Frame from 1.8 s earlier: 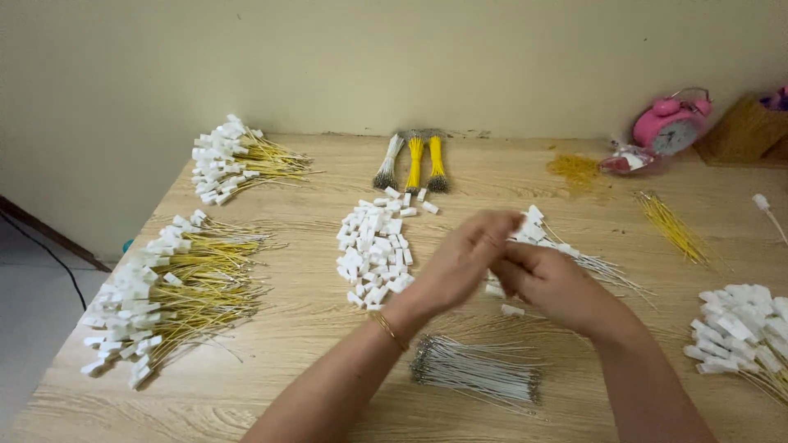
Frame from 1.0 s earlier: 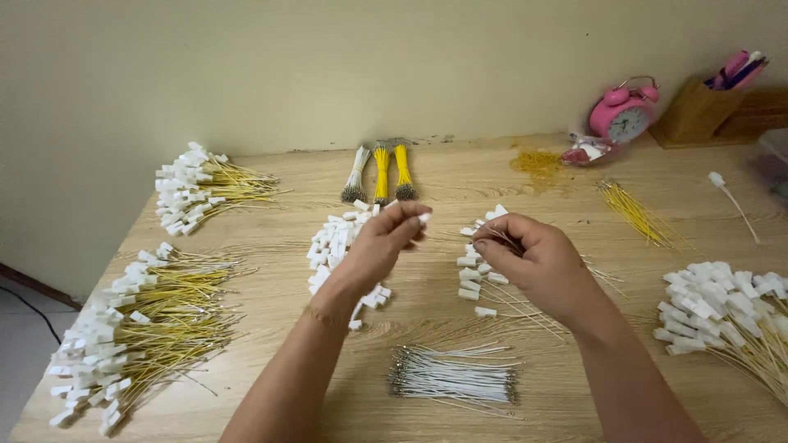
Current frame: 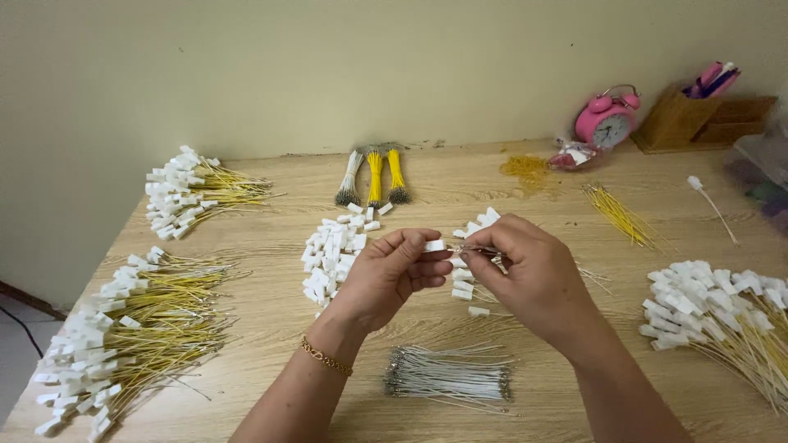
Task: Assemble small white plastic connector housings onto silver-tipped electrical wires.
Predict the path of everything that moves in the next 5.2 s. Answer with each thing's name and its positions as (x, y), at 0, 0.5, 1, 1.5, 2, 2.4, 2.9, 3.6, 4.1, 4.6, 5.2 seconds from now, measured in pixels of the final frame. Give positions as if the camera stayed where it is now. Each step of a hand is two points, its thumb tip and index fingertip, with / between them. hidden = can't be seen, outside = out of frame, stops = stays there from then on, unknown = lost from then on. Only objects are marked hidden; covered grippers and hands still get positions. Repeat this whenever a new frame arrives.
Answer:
small bunch of white wires: (480, 251) (481, 252) (472, 259) (490, 260) (489, 239) (482, 250) (462, 248) (477, 242) (482, 248) (480, 252) (477, 255)
white connector housing: (433, 246) (438, 250) (446, 257) hidden hidden hidden hidden hidden hidden hidden hidden
white connector housing: (385, 209) (385, 209) (385, 209) hidden hidden hidden (444, 252) (446, 251) (440, 247) (444, 253) (454, 255)
left hand: (414, 233)/(434, 233) (419, 237)/(437, 239) (431, 242)/(441, 246) (404, 209)/(398, 198) (402, 223)/(400, 210) (445, 244)/(451, 237) (435, 245)/(445, 244) (443, 251)/(448, 250) (426, 242)/(438, 234) (428, 243)/(440, 243) (441, 246)/(445, 247)
right hand: (467, 260)/(466, 257) (467, 264)/(462, 255) (464, 272)/(466, 268) (493, 276)/(494, 280) (492, 250)/(485, 246) (471, 262)/(467, 258) (459, 256)/(456, 256) (459, 253)/(459, 242) (471, 259)/(464, 255) (463, 263)/(459, 260) (467, 270)/(469, 270)

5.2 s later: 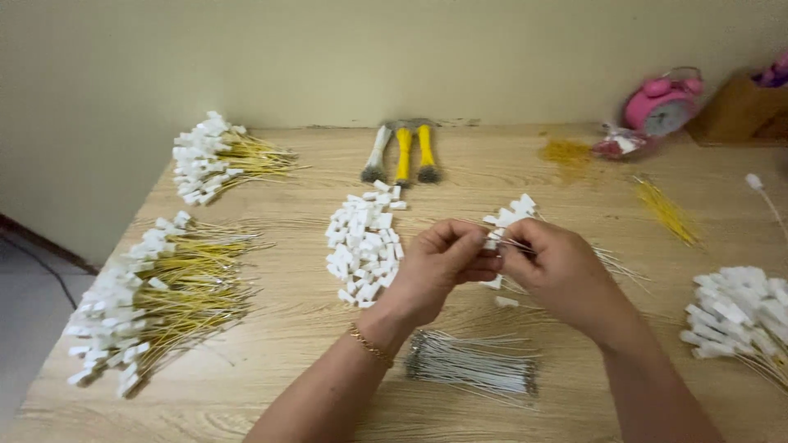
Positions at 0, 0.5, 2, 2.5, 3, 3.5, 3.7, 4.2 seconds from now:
small bunch of white wires: (513, 244) (520, 248) (538, 230) (520, 237) (518, 242) (518, 241) (513, 244) (511, 257)
left hand: (477, 232)/(480, 233) (391, 195)/(379, 193) (389, 202)/(393, 201) (474, 251)/(475, 224) (477, 247)/(480, 222) (478, 244)/(484, 223) (479, 246)/(483, 228) (376, 190)/(374, 184)
right hand: (503, 258)/(504, 259) (523, 260)/(519, 259) (513, 240)/(510, 227) (505, 248)/(504, 245) (505, 251)/(504, 248) (504, 251)/(502, 249) (502, 252)/(507, 254) (525, 269)/(517, 270)

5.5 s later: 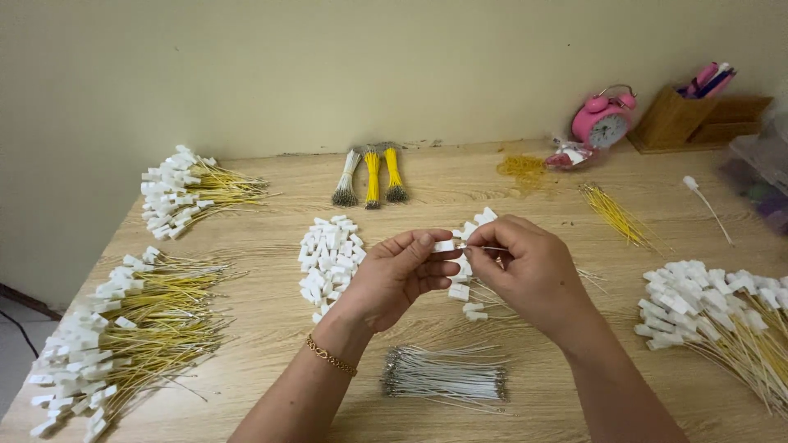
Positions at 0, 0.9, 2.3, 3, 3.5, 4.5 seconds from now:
bunch of silver-tipped white wires: hidden hidden (426, 288) (444, 261) (456, 243) (462, 244)
white connector housing: (445, 246) (460, 260) hidden hidden hidden hidden
white connector housing: hidden hidden hidden (401, 247) (416, 253) (426, 256)
single white wire: hidden hidden (452, 329) (440, 347) stops
left hand: (424, 234)/(445, 232) (449, 247)/(458, 250) (388, 248)/(393, 235) (393, 252)/(402, 238) (412, 265)/(418, 241) (414, 256)/(424, 244)
right hand: (466, 254)/(468, 252) (477, 273)/(481, 274) (441, 299)/(432, 295) (432, 283)/(436, 284) (450, 261)/(452, 264) (454, 268)/(450, 264)

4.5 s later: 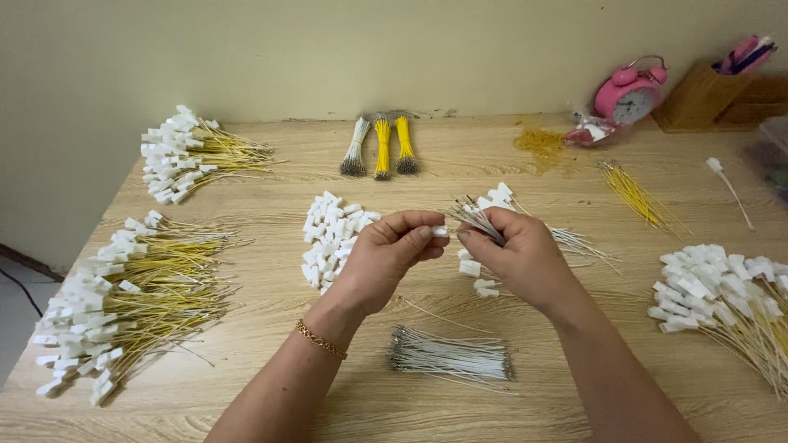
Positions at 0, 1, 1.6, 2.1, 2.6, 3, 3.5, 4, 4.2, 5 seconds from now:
bunch of silver-tipped white wires: (477, 220) (480, 224) (475, 231) (475, 225) (507, 227) (527, 186) (512, 207) (490, 220) (498, 210) (502, 218)
left hand: (426, 231)/(437, 218) (435, 237)/(439, 224) (438, 233)/(439, 222) (443, 236)/(443, 227) (374, 200)/(375, 191) (398, 242)/(395, 230) (449, 219)/(447, 207) (471, 227)/(470, 224) (467, 219)/(470, 222) (437, 202)/(451, 211)
right hand: (467, 244)/(463, 240) (473, 250)/(476, 252) (473, 254)/(470, 250) (470, 245)/(468, 247) (510, 241)/(526, 268) (528, 198)/(527, 192) (499, 226)/(498, 223) (484, 237)/(485, 233) (489, 235)/(485, 230) (482, 235)/(491, 234)

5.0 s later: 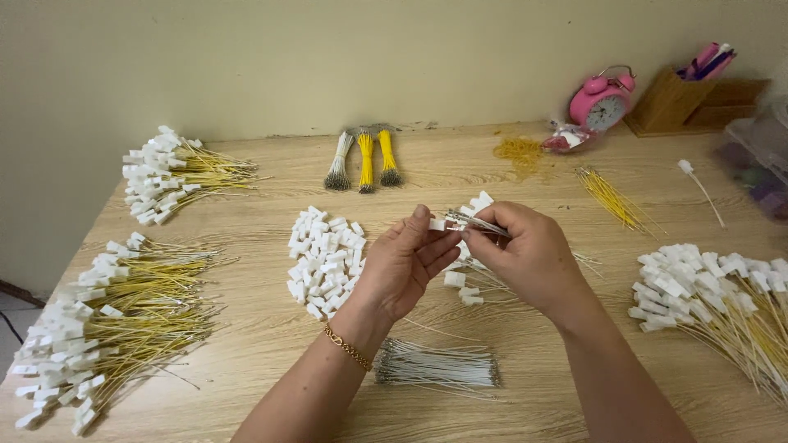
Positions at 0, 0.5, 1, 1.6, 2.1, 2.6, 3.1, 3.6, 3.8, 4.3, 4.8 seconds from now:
bunch of silver-tipped white wires: (478, 223) (474, 228) (471, 233) (519, 219) (508, 252) (476, 281) (465, 280) (479, 277) (474, 280) (480, 269) (478, 276)
white connector housing: (437, 224) (444, 229) (455, 235) hidden hidden hidden hidden hidden hidden hidden hidden
white connector housing: hidden hidden hidden hidden hidden hidden (405, 269) (416, 269) (421, 268) (434, 268) (433, 273)
left hand: (416, 210)/(430, 218) (423, 214)/(429, 229) (446, 224)/(441, 238) (467, 255)/(459, 260) (403, 259)/(401, 250) (376, 290)/(370, 272) (405, 276)/(406, 262) (442, 277)/(444, 273) (444, 280)/(448, 281) (424, 253)/(437, 262) (422, 248)/(436, 265)
right hand: (460, 240)/(468, 239) (461, 240)/(464, 242) (469, 248)/(474, 246) (510, 225)/(512, 248) (497, 262)/(495, 255) (466, 291)/(461, 287) (460, 291)/(453, 279) (467, 289)/(466, 282) (464, 290)/(464, 286) (470, 279)/(467, 276) (466, 288)/(464, 285)

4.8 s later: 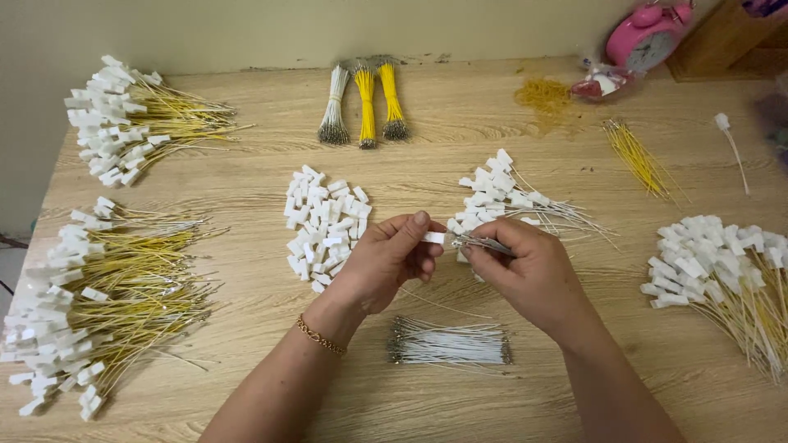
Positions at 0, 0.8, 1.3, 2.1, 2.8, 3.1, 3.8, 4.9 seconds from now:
bunch of silver-tipped white wires: (484, 244) (473, 240) (495, 214) (489, 220) (492, 222) (498, 224) (489, 221) (483, 229)
white connector housing: hidden hidden hidden (433, 209) (443, 220) (447, 224) (453, 227) hidden
left hand: (422, 211)/(437, 228) (439, 215)/(436, 233) (361, 190)/(344, 190) (439, 217)/(439, 202) (456, 233)/(458, 221) (443, 232)/(450, 207) (445, 231)/(449, 219) (393, 185)/(375, 156)
right hand: (469, 257)/(467, 253) (460, 251)/(461, 244) (497, 223)/(488, 226) (481, 228)/(473, 220) (479, 235)/(475, 229) (485, 237)/(479, 233) (484, 233)/(476, 237) (490, 241)/(480, 240)

